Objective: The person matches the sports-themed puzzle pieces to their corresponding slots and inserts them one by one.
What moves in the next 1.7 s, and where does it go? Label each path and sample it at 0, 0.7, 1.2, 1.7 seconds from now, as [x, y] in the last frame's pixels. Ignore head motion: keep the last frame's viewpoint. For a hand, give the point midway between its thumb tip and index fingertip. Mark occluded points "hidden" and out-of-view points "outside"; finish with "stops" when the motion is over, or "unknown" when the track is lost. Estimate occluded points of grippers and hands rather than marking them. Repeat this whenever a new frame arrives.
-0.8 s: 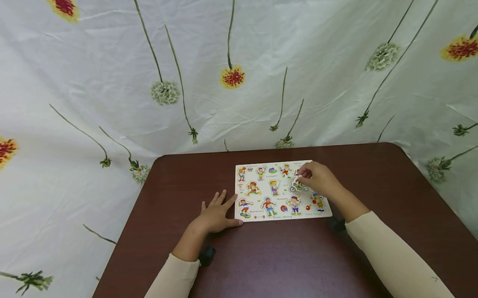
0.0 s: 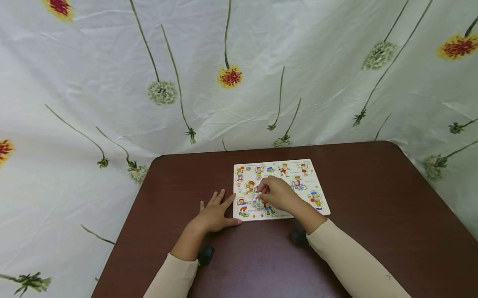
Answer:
small sports-figure puzzle piece with a white peg: [256, 204] [244, 211] stops
right hand: [249, 195] [234, 203] stops

